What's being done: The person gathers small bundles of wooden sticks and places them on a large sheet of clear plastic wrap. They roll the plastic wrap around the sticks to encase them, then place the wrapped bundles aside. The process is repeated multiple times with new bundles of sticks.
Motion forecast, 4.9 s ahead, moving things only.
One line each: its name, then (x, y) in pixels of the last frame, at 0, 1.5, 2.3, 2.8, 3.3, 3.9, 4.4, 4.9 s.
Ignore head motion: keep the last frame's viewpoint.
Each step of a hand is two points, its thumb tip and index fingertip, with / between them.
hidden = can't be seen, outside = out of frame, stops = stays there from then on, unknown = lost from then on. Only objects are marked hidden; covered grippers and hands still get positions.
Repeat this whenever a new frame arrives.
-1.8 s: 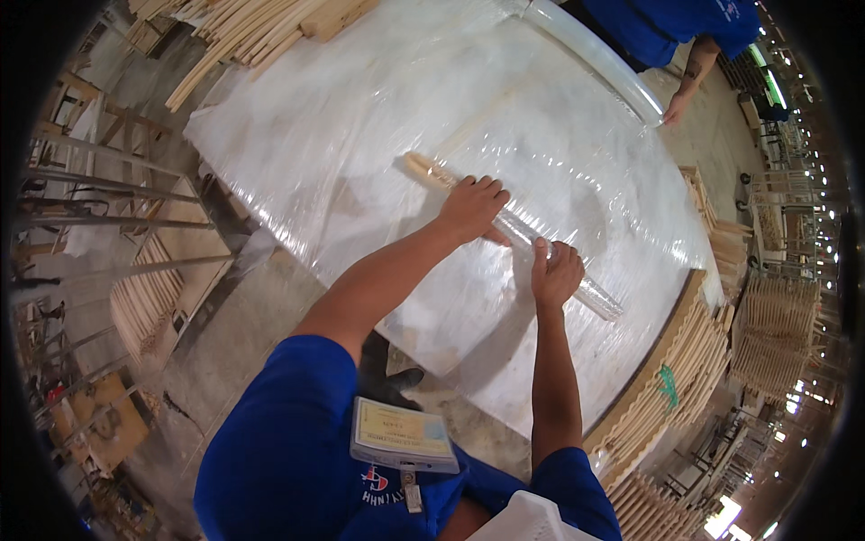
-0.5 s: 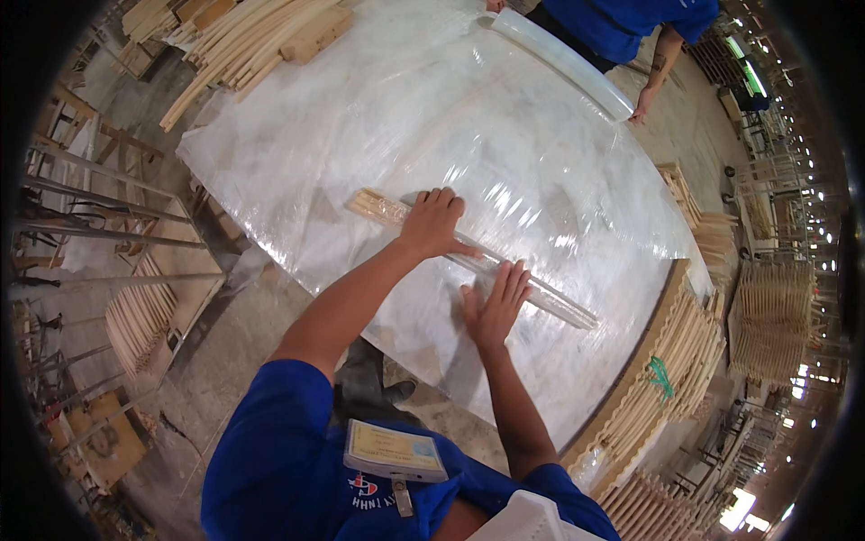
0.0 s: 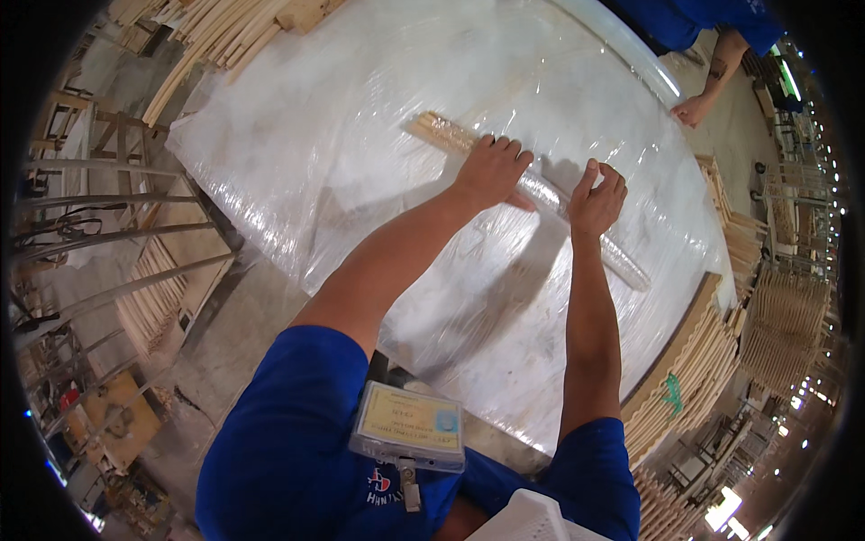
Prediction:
plastic-wrapped bundle of wooden sticks: (538, 192) (506, 253) (501, 262) (529, 195) (516, 249) (531, 200) (507, 253) (542, 194)
clear plastic wrap sheet: (574, 122) (556, 160) (559, 171) (568, 122) (579, 167) (579, 129) (568, 172) (588, 127)
left hand: (535, 208)/(522, 161) (494, 231)/(474, 192) (483, 270)/(474, 221) (534, 210)/(520, 171) (497, 253)/(492, 208) (538, 211)/(523, 183) (499, 253)/(491, 212) (544, 198)/(534, 162)
right hand: (578, 165)/(598, 168) (502, 290)/(546, 276) (527, 272)/(550, 272) (585, 176)/(619, 173) (552, 263)/(568, 263) (591, 194)/(622, 188) (561, 275)/(574, 279) (603, 190)/(636, 189)

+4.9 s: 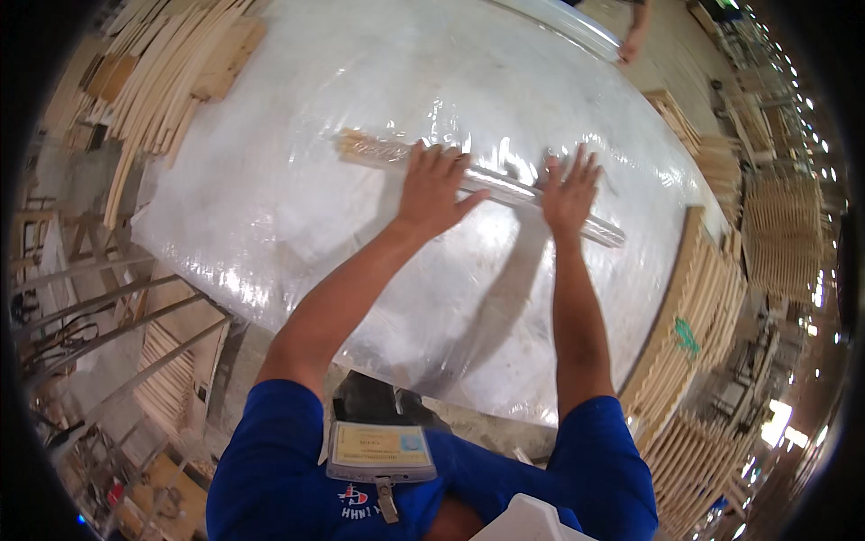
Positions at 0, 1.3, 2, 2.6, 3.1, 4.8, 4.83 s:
plastic-wrapped bundle of wooden sticks: (487, 184) (487, 180) (484, 222) (477, 211) (484, 208) (479, 191) (474, 219)
clear plastic wrap sheet: (514, 101) (508, 101) (527, 137) (504, 119) (505, 99) (506, 102) (506, 123)
left hand: (488, 188)/(468, 156) (491, 197)/(467, 145) (469, 208)/(445, 180) (472, 227)/(451, 183) (491, 188)/(470, 161) (476, 220)/(454, 175) (474, 235)/(451, 192)
right hand: (548, 159)/(583, 147) (581, 175)/(585, 191) (520, 226)/(568, 205) (559, 229)/(562, 243) (555, 220)/(588, 202) (531, 207)/(545, 213) (529, 221)/(543, 226)

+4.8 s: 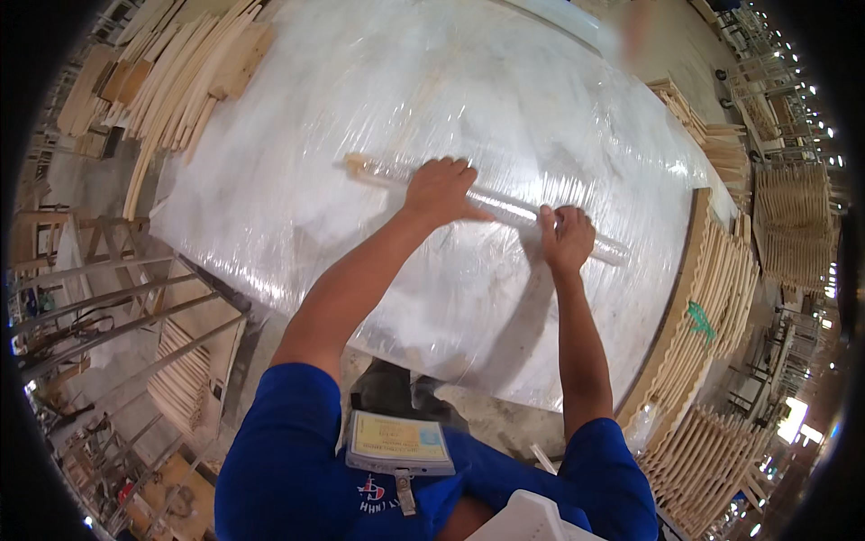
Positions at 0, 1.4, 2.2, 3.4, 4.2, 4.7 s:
plastic-wrapped bundle of wooden sticks: (489, 206) (451, 284) (363, 420) (664, 436) outside (545, 527)
clear plastic wrap sheet: (516, 111) (519, 113) (469, 141) (502, 75) stops
left hand: (489, 221)/(466, 179) (341, 209)/(369, 204) (264, 480)/(273, 465) (692, 428)/(689, 393) (498, 464)/(486, 448) (501, 459)/(483, 452)
right hand: (543, 207)/(558, 212) (375, 242)/(384, 231) (767, 86)/(757, 92) (511, 483)/(527, 471) (532, 537)/(525, 531) (543, 479)/(531, 480)

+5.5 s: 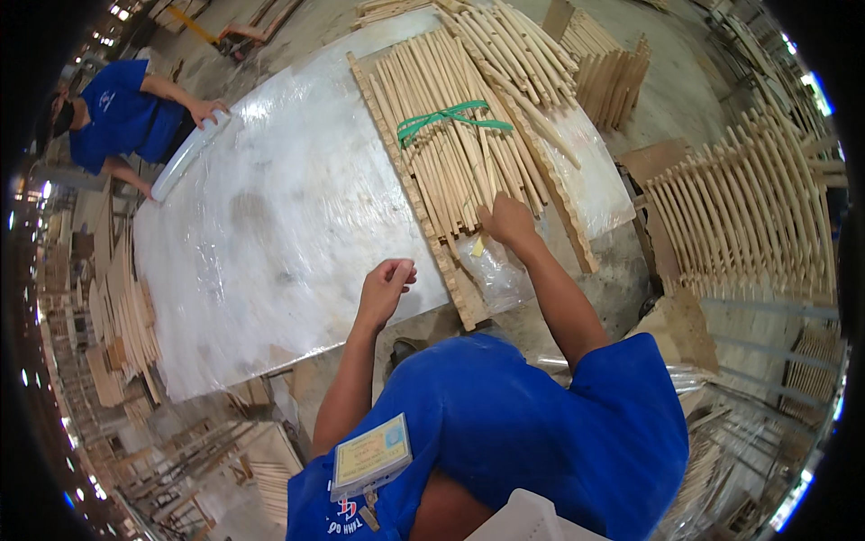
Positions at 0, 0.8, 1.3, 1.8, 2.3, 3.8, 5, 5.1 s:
bundle of bare wooden sticks: (473, 151) (508, 257) (537, 360) (340, 269) (351, 260) (366, 256) (207, 269) (198, 267)
left hand: (409, 260)/(413, 264) (512, 255)/(523, 271) (485, 370)/(500, 377) (347, 284)/(365, 287) (367, 279)/(369, 281) (390, 272)/(394, 277) (283, 331)/(264, 297) (266, 317)/(247, 284)
right hand: (476, 211)/(499, 207) (513, 307)/(508, 318) (489, 460)/(497, 456) (359, 308)/(354, 316) (377, 312)/(378, 323) (501, 232)/(515, 240) (180, 358)/(178, 335) (190, 348)/(193, 333)

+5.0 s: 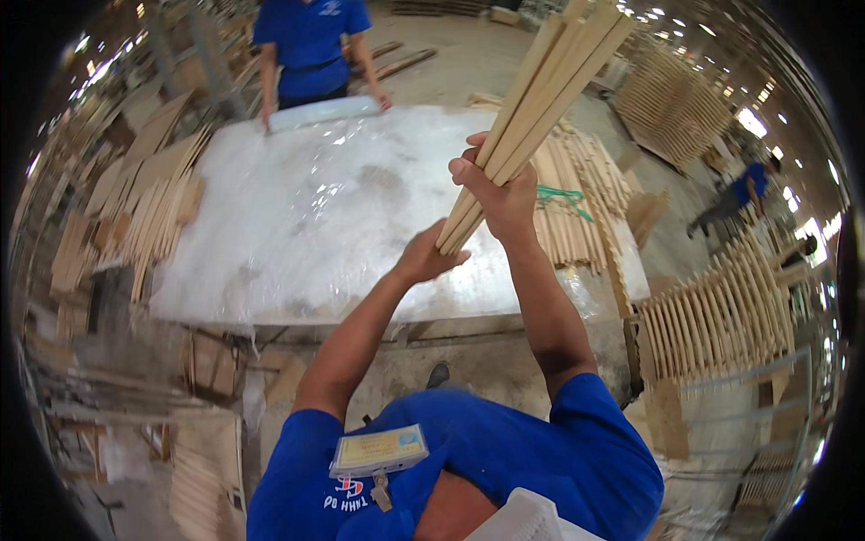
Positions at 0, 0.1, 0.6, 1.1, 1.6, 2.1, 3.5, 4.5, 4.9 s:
bundle of bare wooden sticks: (514, 142) (470, 139) (455, 171) (461, 158) (480, 185) (331, 230) (285, 266) (294, 247) (276, 257)
clear plastic wrap sheet: (318, 189) (318, 189) (318, 189) (318, 189) (318, 189) (318, 189) (318, 189) (339, 187) (349, 193)
left hand: (459, 241)/(452, 209) (450, 222)/(442, 192) (445, 225)/(435, 209) (448, 221)/(448, 207) (460, 229)/(457, 210) (360, 221)/(367, 230) (304, 244)/(299, 251) (314, 224)/(310, 233) (289, 232)/(286, 242)
right hand: (436, 168)/(449, 154) (413, 179)/(424, 173) (409, 191)/(415, 190) (407, 169)/(414, 156) (424, 177)/(432, 167) (424, 285)/(430, 267) (439, 234)/(444, 239) (336, 199)/(335, 216) (403, 216)/(407, 229)

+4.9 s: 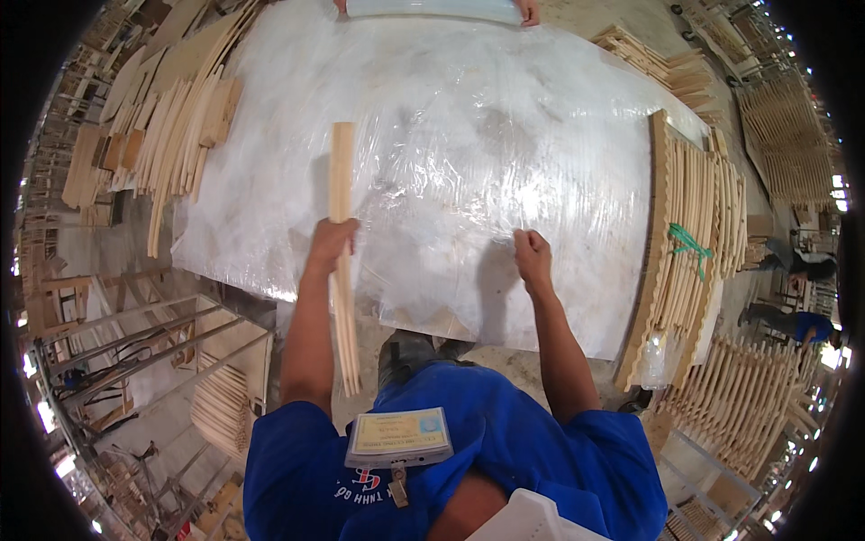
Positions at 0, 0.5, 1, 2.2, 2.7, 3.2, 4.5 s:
bundle of bare wooden sticks: (341, 254) (284, 253) (391, 211) (371, 221) (523, 223) (548, 290) (532, 285)
clear plastic wrap sheet: (439, 149) (440, 156) (441, 174) (402, 172) stops
left hand: (359, 220)/(354, 232) (306, 238)/(295, 230) (421, 221)/(422, 207) (430, 238)/(431, 231) (544, 311)/(560, 289) (547, 304)/(543, 313) (537, 308)/(534, 306)
right hand: (515, 228)/(517, 245) (507, 243)/(510, 256) (519, 247)/(510, 256) (525, 255)/(539, 241) (506, 324)/(507, 315) (541, 337)/(519, 331) (523, 336)/(507, 333)

